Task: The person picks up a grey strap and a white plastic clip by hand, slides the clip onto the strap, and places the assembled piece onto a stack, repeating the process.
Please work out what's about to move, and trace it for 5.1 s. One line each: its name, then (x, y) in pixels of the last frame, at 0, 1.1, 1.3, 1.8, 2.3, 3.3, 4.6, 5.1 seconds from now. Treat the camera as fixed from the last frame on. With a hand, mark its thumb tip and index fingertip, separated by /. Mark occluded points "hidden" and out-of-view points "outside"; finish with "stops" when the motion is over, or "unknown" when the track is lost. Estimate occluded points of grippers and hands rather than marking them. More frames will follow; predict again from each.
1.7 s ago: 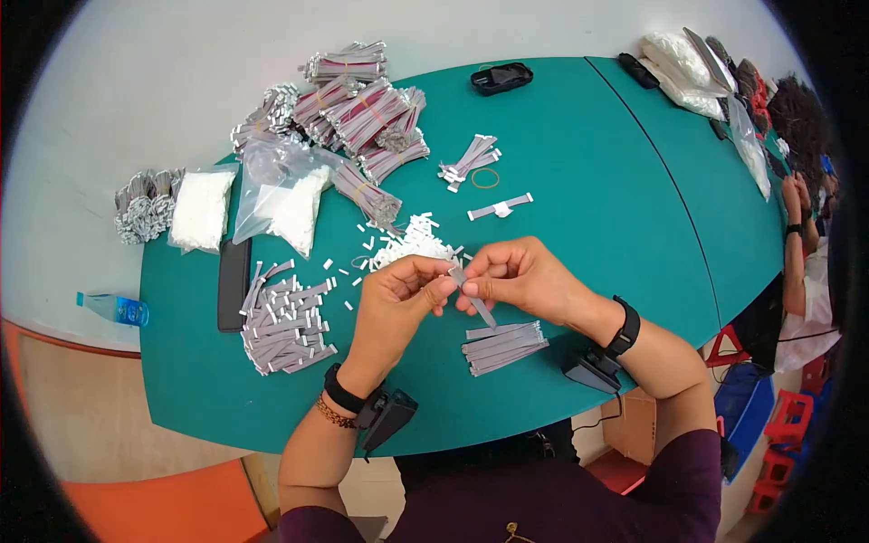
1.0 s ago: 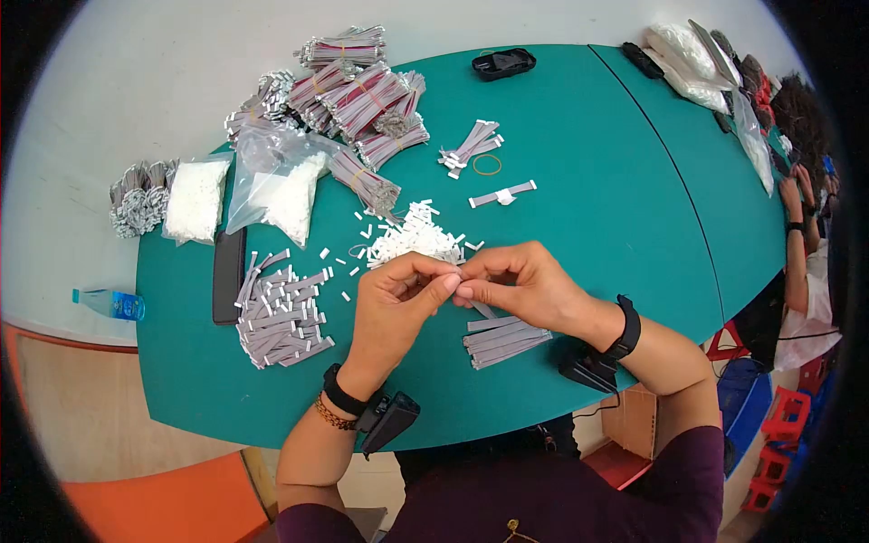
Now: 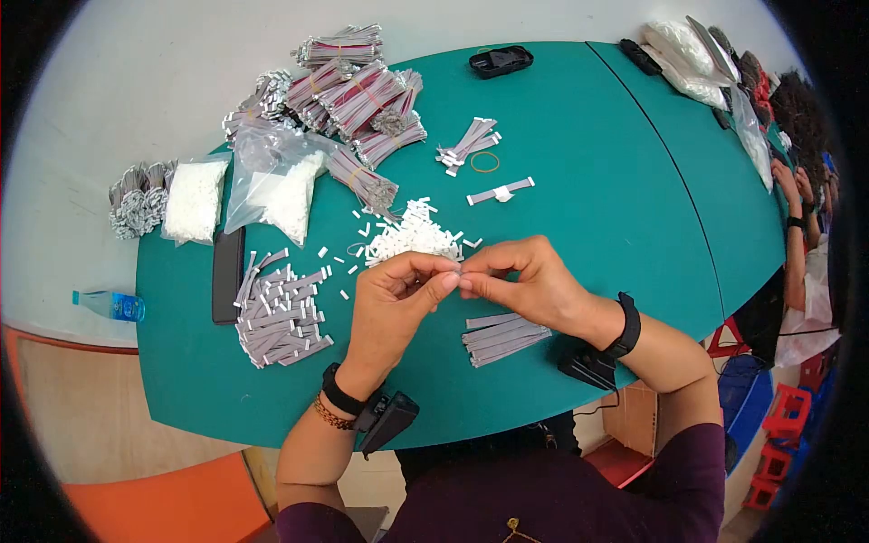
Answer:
grey fabric strap: (466, 276) (494, 289) (489, 284) (461, 271) (462, 269) (458, 277) stops
left hand: (455, 278)/(454, 268) (427, 262)/(436, 255) (430, 261)/(438, 257) (452, 276)/(450, 275) (448, 275)/(450, 267) (435, 268)/(447, 256) (445, 276)/(455, 264) (443, 275)/(454, 265)

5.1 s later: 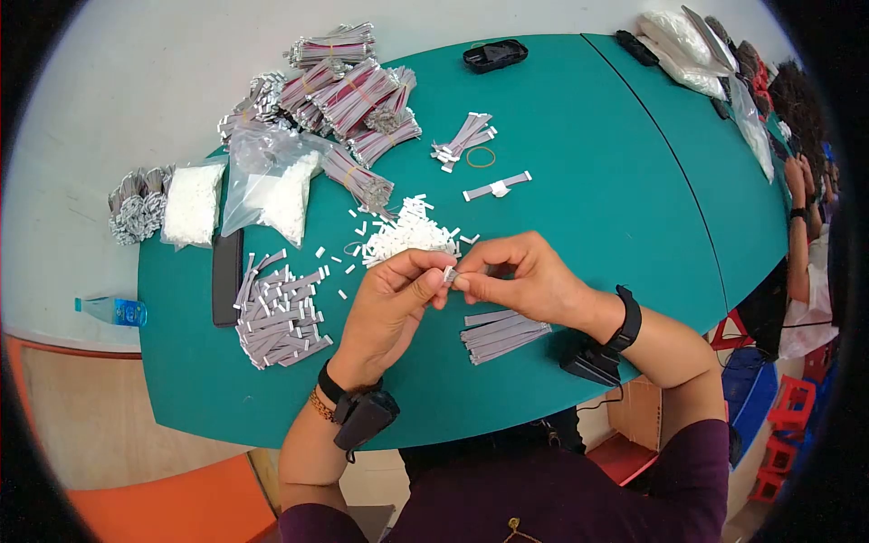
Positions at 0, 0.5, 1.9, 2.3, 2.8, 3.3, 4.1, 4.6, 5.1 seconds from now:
left hand: (437, 272)/(450, 262) (437, 275)/(451, 263) (449, 280)/(457, 262) (449, 285)/(455, 267) (448, 287)/(455, 270) (449, 290)/(458, 271) (450, 286)/(457, 268) (445, 274)/(449, 262) (451, 276)/(448, 277)

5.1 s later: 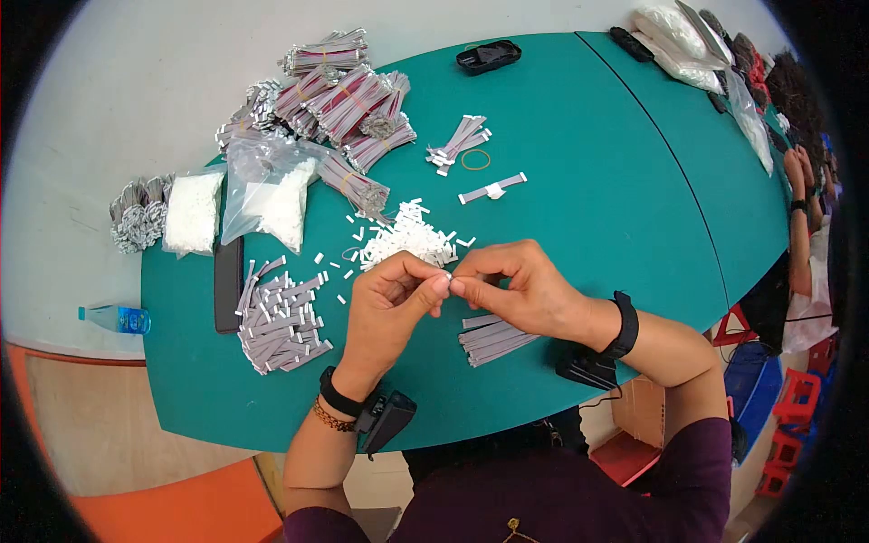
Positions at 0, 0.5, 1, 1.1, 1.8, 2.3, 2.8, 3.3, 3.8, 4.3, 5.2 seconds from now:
small white plastic clip: (447, 276) (445, 273) (444, 275) (445, 276) (442, 276) (444, 273) (440, 272) (441, 275) (443, 278) (426, 266) (413, 249)
left hand: (445, 280)/(443, 281) (439, 277)/(442, 277) (441, 282)/(446, 262) (443, 284)/(447, 264) (437, 284)/(441, 265) (440, 278)/(445, 266) (426, 269)/(445, 260) (439, 283)/(448, 262) (442, 286)/(452, 265) (424, 277)/(435, 257) (405, 257)/(414, 237)

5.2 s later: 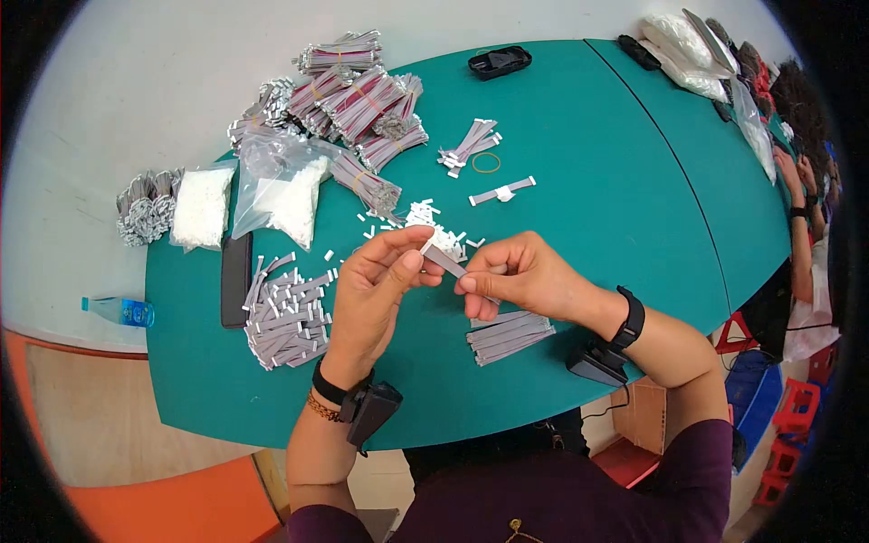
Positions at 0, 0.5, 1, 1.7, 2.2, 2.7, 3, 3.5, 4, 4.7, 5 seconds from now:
grey fabric strap: (454, 267) (432, 264) (427, 264) (488, 232) (463, 293) (467, 295) (468, 295) (470, 295) (473, 313) (486, 312) (485, 311)
left hand: (419, 254)/(427, 235) (388, 243)/(390, 238) (377, 242)/(379, 236) (471, 280)/(458, 270) (456, 281)/(458, 280) (451, 276)/(461, 273) (449, 275)/(458, 270) (448, 274)/(460, 266) (454, 278)/(457, 269) stops
right hand: (465, 283)/(467, 299) (467, 276)/(464, 294) (473, 258)/(466, 288) (489, 233)/(471, 246) (461, 300)/(465, 314) (464, 295)/(469, 312) (465, 295)/(472, 313) (467, 292)/(473, 313) (465, 298)/(479, 313) (467, 288)/(465, 295) (467, 288)/(469, 295)

